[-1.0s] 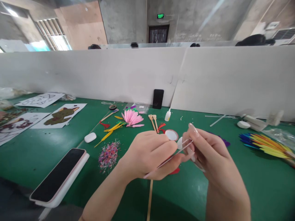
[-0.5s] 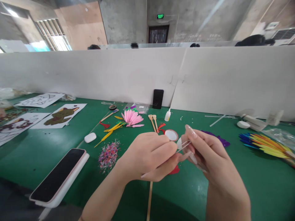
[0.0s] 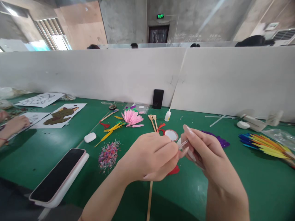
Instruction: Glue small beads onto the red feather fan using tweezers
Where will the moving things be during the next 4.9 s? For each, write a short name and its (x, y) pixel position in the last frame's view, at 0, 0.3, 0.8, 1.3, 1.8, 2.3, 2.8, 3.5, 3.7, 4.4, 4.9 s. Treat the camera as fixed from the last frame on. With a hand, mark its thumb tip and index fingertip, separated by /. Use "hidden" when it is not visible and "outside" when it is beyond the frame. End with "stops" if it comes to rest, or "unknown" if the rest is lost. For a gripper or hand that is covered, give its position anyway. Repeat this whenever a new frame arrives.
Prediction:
pink tweezers: (179, 148) (179, 146) (175, 144) (157, 159) (156, 146) (151, 137) (165, 158) (182, 146) stops
left hand: (177, 152)/(175, 160) (176, 149)/(175, 159) (173, 146)/(172, 156) (174, 145)/(171, 159) (179, 139)/(169, 159) (166, 130)/(162, 150) (181, 153)/(177, 159) (182, 152)/(176, 157) (181, 151)/(176, 156) (181, 151)/(175, 158) (177, 148)/(175, 160)
right hand: (184, 129)/(192, 153) (186, 128)/(191, 152) (192, 127)/(194, 152) (183, 136)/(183, 140) (186, 136)/(183, 142) (196, 131)/(189, 144) (195, 132)/(189, 148) (189, 133)/(185, 148) (187, 132)/(184, 147) (188, 132)/(187, 151) (187, 131)/(185, 150)

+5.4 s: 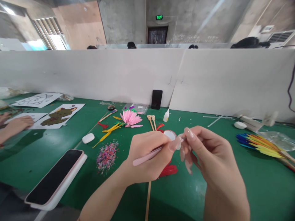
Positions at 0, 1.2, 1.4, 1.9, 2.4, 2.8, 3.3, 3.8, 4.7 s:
pink tweezers: (157, 152) (158, 143) (162, 154) (175, 157) (182, 152) (179, 151) (159, 156) (117, 144) (116, 157)
left hand: (177, 142)/(170, 158) (175, 137)/(169, 157) (181, 145)/(174, 160) (178, 155)/(175, 161) (178, 155)/(177, 163) (175, 152)/(176, 162) (172, 141)/(171, 152) (128, 141)/(124, 153) (125, 152)/(119, 163)
right hand: (185, 132)/(182, 143) (191, 130)/(187, 149) (191, 131)/(189, 149) (191, 132)/(189, 150) (189, 132)/(192, 152) (189, 133)/(190, 150) (185, 126)/(182, 140) (175, 164)/(178, 173) (181, 184)/(179, 184)

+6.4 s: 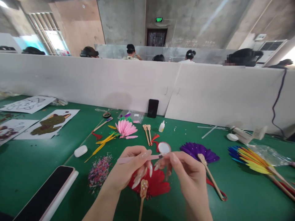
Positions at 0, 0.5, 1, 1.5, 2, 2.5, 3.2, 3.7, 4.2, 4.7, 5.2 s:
pink tweezers: (139, 158) (144, 170) (157, 163) (158, 161) (156, 163) (153, 169) (153, 166) (150, 171) (150, 170) (147, 167) (148, 159)
left hand: (149, 155)/(148, 172) (159, 170)/(153, 168) (155, 162)/(153, 166) (156, 161)/(153, 169) (154, 161)/(153, 165) (154, 162)/(153, 167) (154, 161)/(155, 165) (156, 161)/(155, 166) (157, 165)/(155, 165) (156, 161)/(151, 167) (155, 161)/(153, 160)
right hand: (169, 156)/(162, 161) (168, 149)/(164, 168) (165, 148)/(163, 168) (165, 146)/(164, 167) (167, 149)/(165, 168) (167, 150)/(163, 162) (164, 148)/(164, 164) (163, 149)/(164, 164) (163, 152)/(165, 169) (160, 148)/(165, 164) (159, 144)/(163, 160)

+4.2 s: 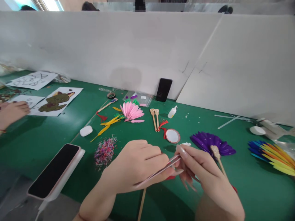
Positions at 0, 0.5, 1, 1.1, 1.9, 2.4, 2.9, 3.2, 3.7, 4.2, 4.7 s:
pink tweezers: (159, 172) (155, 167) (156, 156) (157, 157) (156, 162) (159, 165) (159, 171) (161, 183) (160, 148) (160, 142) (151, 138)
large white glue bottle with yellow label: (185, 145) (185, 145) (185, 145) (185, 145) (185, 145) (185, 145) (185, 145) (185, 145) (185, 145) (201, 152) hidden
left hand: (169, 167)/(166, 166) (167, 163)/(159, 167) (166, 160)/(162, 158) (164, 158)/(161, 159) (167, 162)/(163, 163) (169, 162)/(168, 166) (171, 169)/(170, 173) (174, 180)/(174, 187) (170, 143)/(170, 158) (160, 132)/(166, 153) (147, 129)/(148, 148)
right hand: (179, 151)/(178, 171) (174, 145)/(178, 165) (173, 140)/(175, 159) (172, 139)/(174, 159) (177, 144)/(176, 163) (183, 145)/(181, 166) (189, 151)/(184, 174) (197, 167)/(189, 188) (188, 151)/(197, 144) (194, 159)/(206, 141) unknown

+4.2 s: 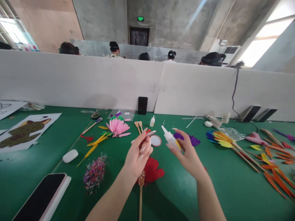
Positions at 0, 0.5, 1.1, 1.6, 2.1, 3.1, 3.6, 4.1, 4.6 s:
pink tweezers: (145, 136) (139, 134) (133, 133) (137, 132) (138, 132) (134, 141) (135, 138) stops
large white glue bottle with yellow label: (171, 139) (180, 122) (172, 150) (163, 144) (183, 122) (164, 120) (163, 113) (169, 105) (159, 108)
left hand: (144, 131)/(149, 141) (135, 130)/(138, 139) (132, 129)/(134, 138) (135, 129)/(138, 139) (136, 129)/(138, 138) (134, 136)/(135, 148) (134, 134)/(134, 144) (132, 133)/(132, 143) (132, 132)/(130, 145)
right hand: (169, 145)/(173, 132) (188, 114)/(181, 116) (170, 139)/(168, 138) (164, 137)/(163, 135) (201, 97)/(193, 116) (184, 84)/(190, 107) (180, 71)/(179, 105) (209, 75)/(176, 92) (172, 89)/(165, 90)

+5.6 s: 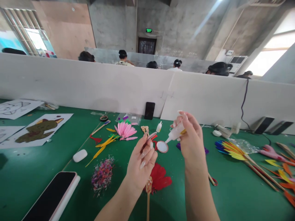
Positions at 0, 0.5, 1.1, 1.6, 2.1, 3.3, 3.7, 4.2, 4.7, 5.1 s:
pink tweezers: (148, 139) (155, 142) (146, 154) (138, 153) (135, 150) (157, 145) (162, 142) (163, 143) (149, 142) (135, 141)
large white glue bottle with yellow label: (177, 131) (183, 154) (168, 153) (148, 158) (185, 155) (186, 156) (186, 154) (185, 154) (184, 153) (180, 153)
left hand: (146, 136)/(149, 146) (154, 137)/(157, 147) (151, 149)/(150, 155) (143, 148)/(143, 151) (138, 145)/(140, 151) (163, 144)/(161, 143) (168, 140)/(165, 139) (168, 141)/(166, 139) (157, 142)/(155, 141) (143, 148)/(139, 143)
right hand: (183, 117)/(180, 114) (188, 146)/(180, 146) (168, 147)/(163, 148) (152, 156)/(148, 155) (181, 149)/(181, 151) (184, 147)/(184, 146) (186, 146)/(186, 145) (185, 146)/(184, 145) (183, 146)/(182, 144) (179, 145)/(177, 144)

